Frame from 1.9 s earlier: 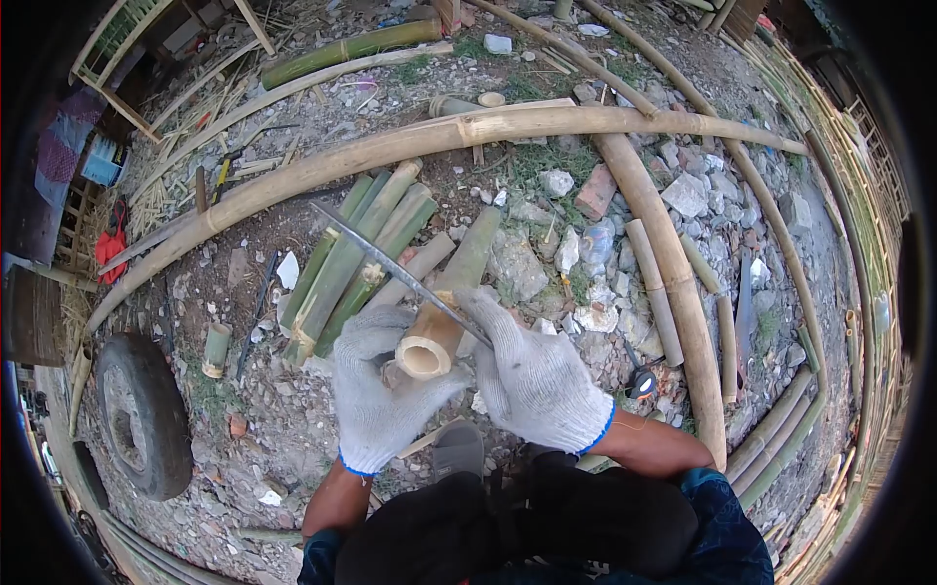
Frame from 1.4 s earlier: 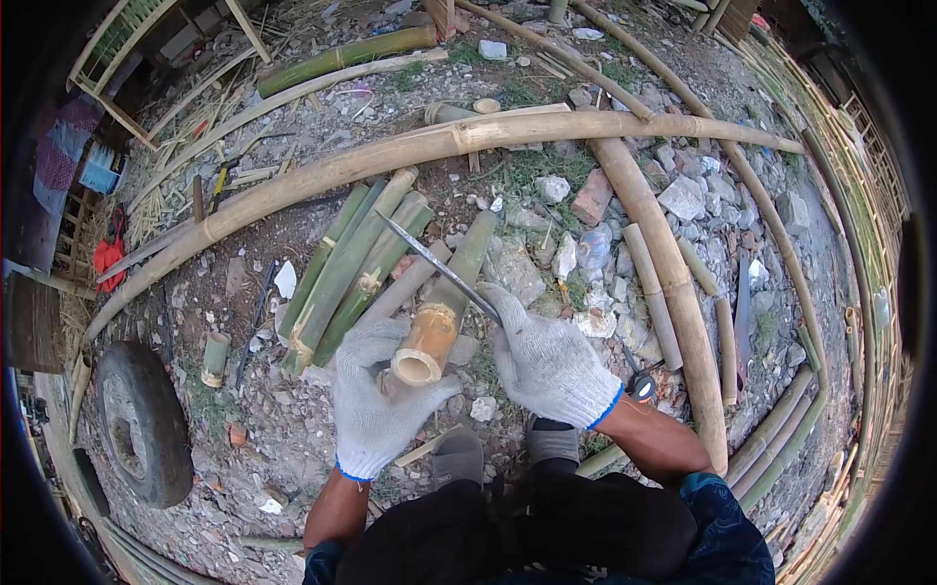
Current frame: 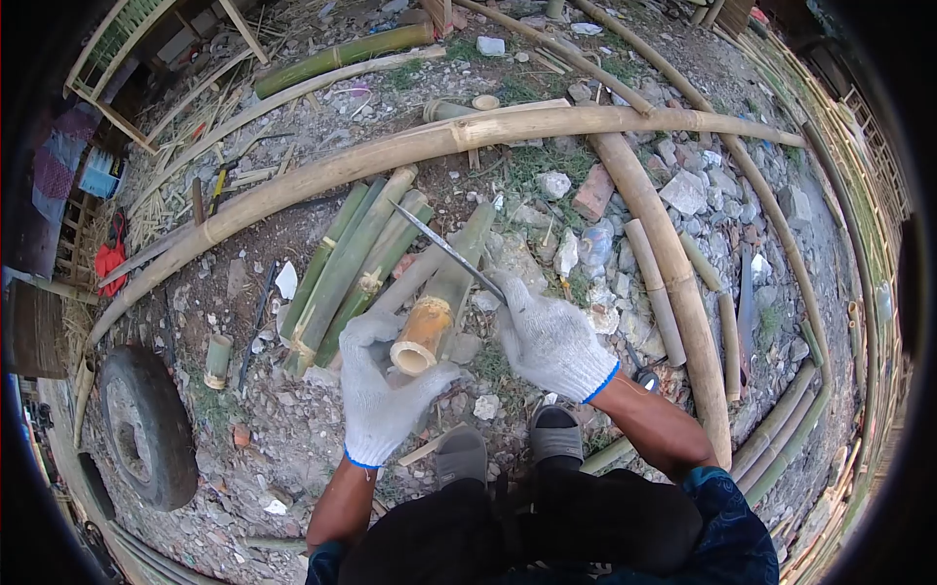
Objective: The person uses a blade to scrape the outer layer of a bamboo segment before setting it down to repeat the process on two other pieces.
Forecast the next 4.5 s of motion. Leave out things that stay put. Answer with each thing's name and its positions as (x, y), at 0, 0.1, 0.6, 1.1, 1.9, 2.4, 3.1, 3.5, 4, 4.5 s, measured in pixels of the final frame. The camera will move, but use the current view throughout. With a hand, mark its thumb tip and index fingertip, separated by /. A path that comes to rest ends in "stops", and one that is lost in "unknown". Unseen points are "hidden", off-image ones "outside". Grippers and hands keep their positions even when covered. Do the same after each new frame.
machete with black handle: (468, 268) (455, 279) (472, 270) (437, 299) (429, 295) (444, 282) (461, 280) (493, 271) (513, 284) (534, 312)
green bamboo segment with scraped node: (445, 291) (429, 292) (434, 295) (432, 281) (457, 273) (473, 262) (470, 252) (460, 260) (442, 272) (383, 245)
left hand: (451, 373)/(396, 326) (446, 369)/(398, 322) (454, 360)/(403, 322) (420, 342)/(383, 317) (429, 333)/(392, 334) (436, 338)/(406, 340) (426, 338)/(404, 345) (412, 342)/(404, 343) (374, 362)/(380, 344) (277, 356)/(283, 334)
right hand: (511, 325)/(504, 273) (493, 339)/(484, 278) (507, 323)/(500, 265) (481, 339)/(473, 278) (477, 344)/(468, 277) (489, 326)/(483, 274) (492, 323)/(487, 276) (516, 325)/(518, 278) (529, 330)/(540, 293) (629, 283)/(647, 267)

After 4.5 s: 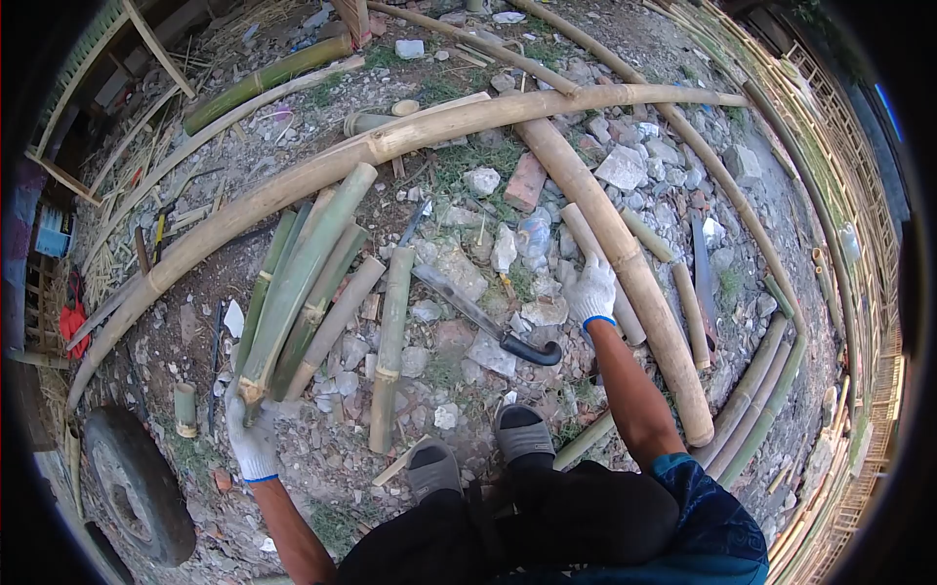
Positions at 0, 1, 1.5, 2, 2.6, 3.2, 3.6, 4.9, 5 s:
dry tan bamboo segment: (603, 272) (425, 254) (346, 318) (351, 307) (364, 312) (366, 317) (371, 318) (382, 323) (381, 321)
left hand: (231, 400)/(235, 376) (346, 315)/(324, 278) (327, 291)/(309, 270) (322, 285)/(297, 268) (359, 303)/(329, 281) (376, 314)/(342, 286) (377, 315)/(343, 286) (382, 309)/(352, 279) (380, 308)/(350, 279)
right hand: (572, 270)/(590, 251) (459, 296)/(473, 258) (476, 340)/(486, 299) (486, 343)/(497, 310) (487, 340)/(495, 318) (494, 335)/(500, 319) (494, 338)/(500, 322) stops

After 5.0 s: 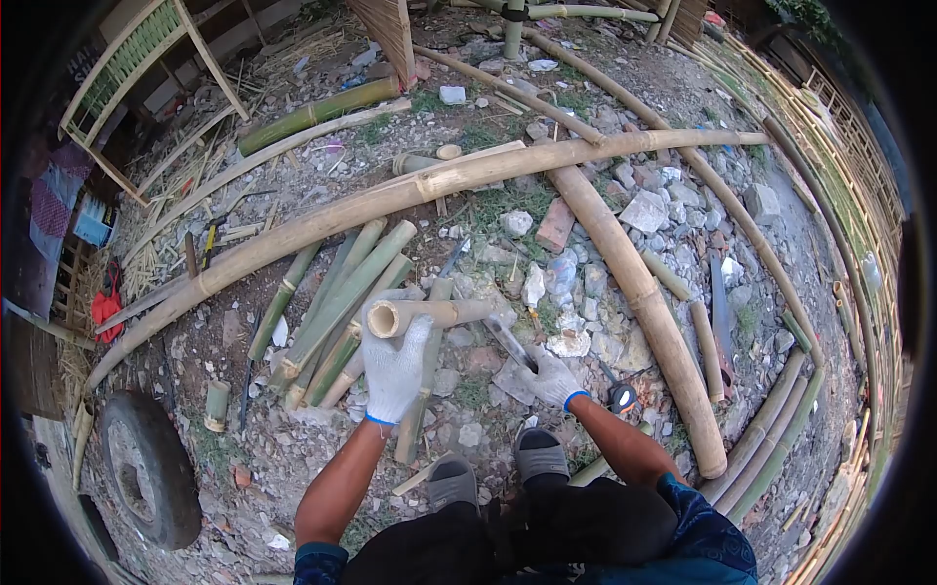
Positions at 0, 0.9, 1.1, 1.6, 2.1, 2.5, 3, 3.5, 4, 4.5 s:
machete with black handle: (515, 348) (518, 345) (520, 349) (534, 325) (473, 310) (474, 312) (476, 313) (469, 304) (479, 309) (465, 306)
dry tan bamboo segment: (435, 313) (434, 313) (435, 312) (445, 321) (456, 340) stops
left hand: (425, 320)/(401, 295) (425, 319)/(403, 294) (426, 320)/(401, 295) (443, 335)/(419, 307) (481, 354)/(447, 322) (476, 355)/(445, 324) (469, 355)/(441, 321) (469, 354)/(439, 320) (470, 354)/(442, 323) (460, 356)/(438, 328)
right hand: (520, 368)/(526, 351) (522, 365)/(527, 351) (520, 365)/(525, 351) (535, 355)/(533, 338) (498, 349)/(492, 315) (498, 349)/(489, 314) (497, 351)/(486, 315) (495, 350)/(487, 313) (500, 346)/(495, 313) (492, 347)/(483, 312)

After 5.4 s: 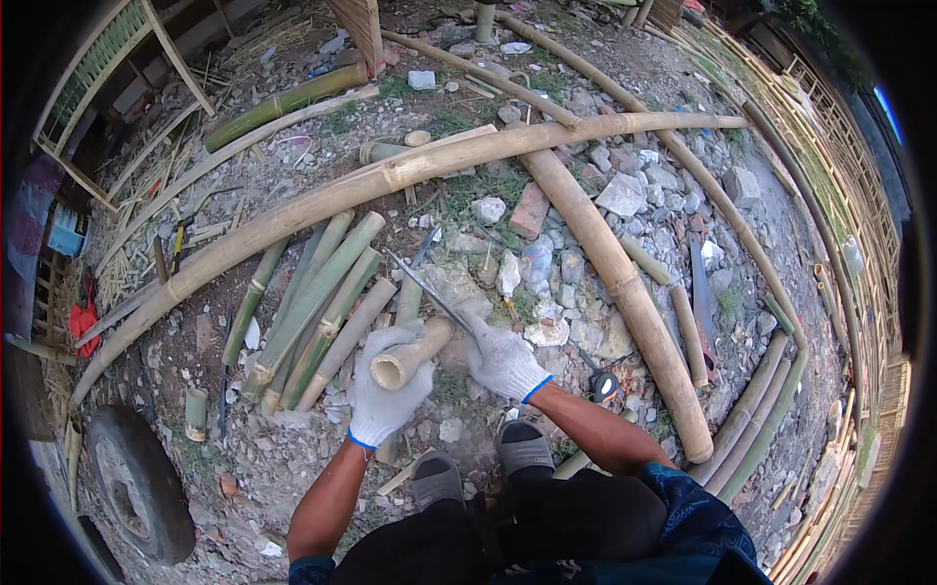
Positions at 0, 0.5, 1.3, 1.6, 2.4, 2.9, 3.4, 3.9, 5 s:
left hand: (428, 361)/(413, 333) (426, 372)/(416, 340) (434, 379)/(420, 340) (432, 377)/(424, 343) (435, 386)/(430, 353) (430, 388)/(430, 356) (432, 391)/(429, 357) (432, 392)/(426, 357) (417, 372)/(383, 338)

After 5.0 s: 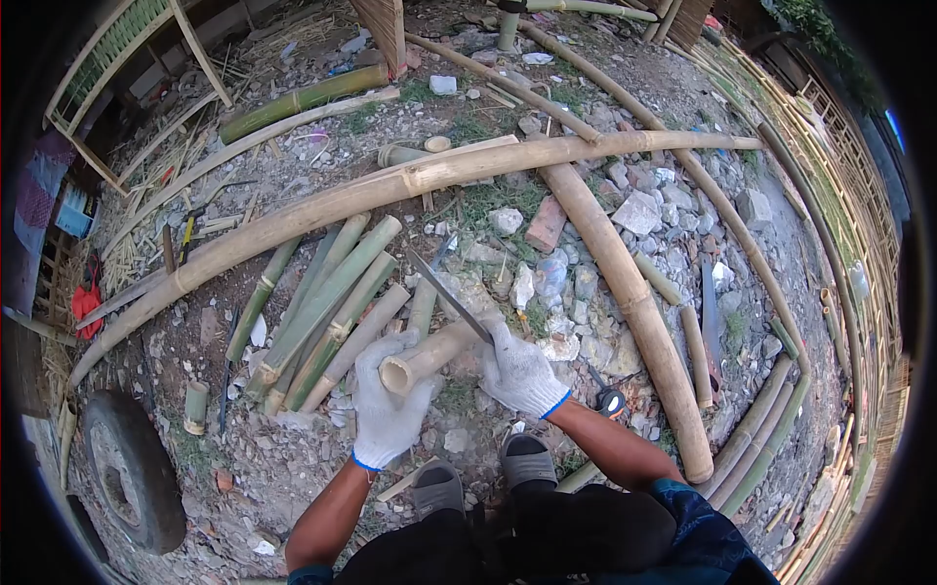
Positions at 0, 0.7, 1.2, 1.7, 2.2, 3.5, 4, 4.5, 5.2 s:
machete with black handle: (461, 309) (458, 320) (458, 324) (449, 328) (453, 325) (457, 325) (459, 320) (462, 315) (449, 326)
dry tan bamboo segment: (441, 347) (448, 362) (448, 366) (448, 366) (450, 368) (440, 362) (435, 356) (440, 362) (443, 368)
left hand: (431, 383)/(399, 347) (426, 395)/(426, 363) (430, 401)/(428, 368) (431, 407)/(430, 373) (432, 411)/(438, 381) (416, 400)/(405, 363) (431, 386)/(419, 357) (434, 400)/(429, 374) (450, 403)/(436, 382)
right hand: (485, 355)/(487, 323) (486, 364)/(482, 330) (483, 364)/(480, 328) (480, 367)/(472, 328) (487, 365)/(477, 329) (486, 373)/(482, 333) (483, 360)/(478, 317) (490, 359)/(485, 321) (478, 363)/(470, 324)

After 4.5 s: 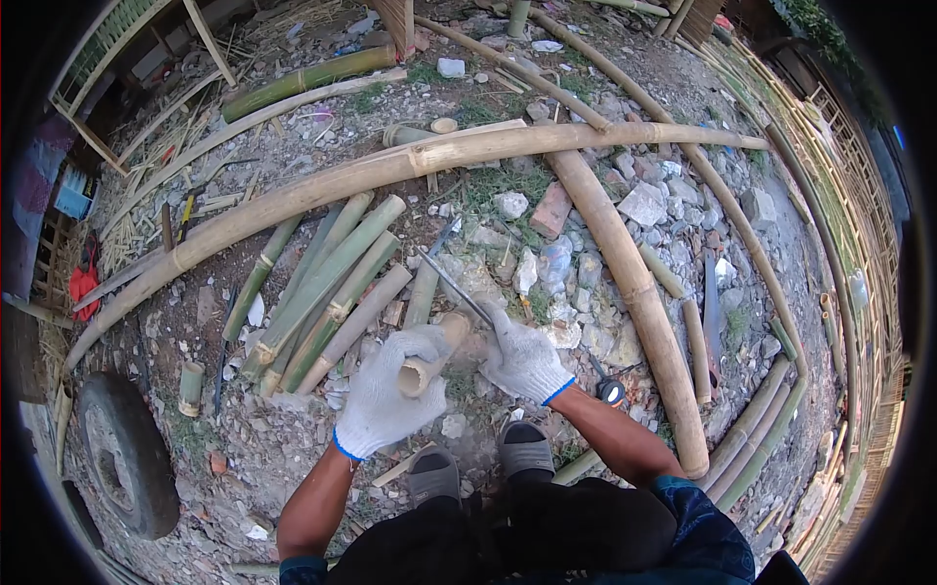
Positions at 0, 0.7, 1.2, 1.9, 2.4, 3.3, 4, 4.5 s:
machete with black handle: (466, 297) (452, 308) (456, 304) (455, 313) (447, 315) (453, 320) (474, 307) (455, 316)
left hand: (437, 383)/(432, 355) (453, 386)/(439, 364) (449, 392)/(442, 372) (448, 395)/(450, 378) (451, 406)/(449, 388) (447, 419)/(448, 397) (439, 416)/(444, 391) (439, 415)/(439, 386)
right hand: (493, 343)/(489, 304) (481, 346)/(474, 306) (485, 347)/(477, 308) (486, 349)/(476, 316) (480, 356)/(472, 318) (484, 358)/(477, 322) (499, 350)/(495, 317) (491, 354)/(485, 323)

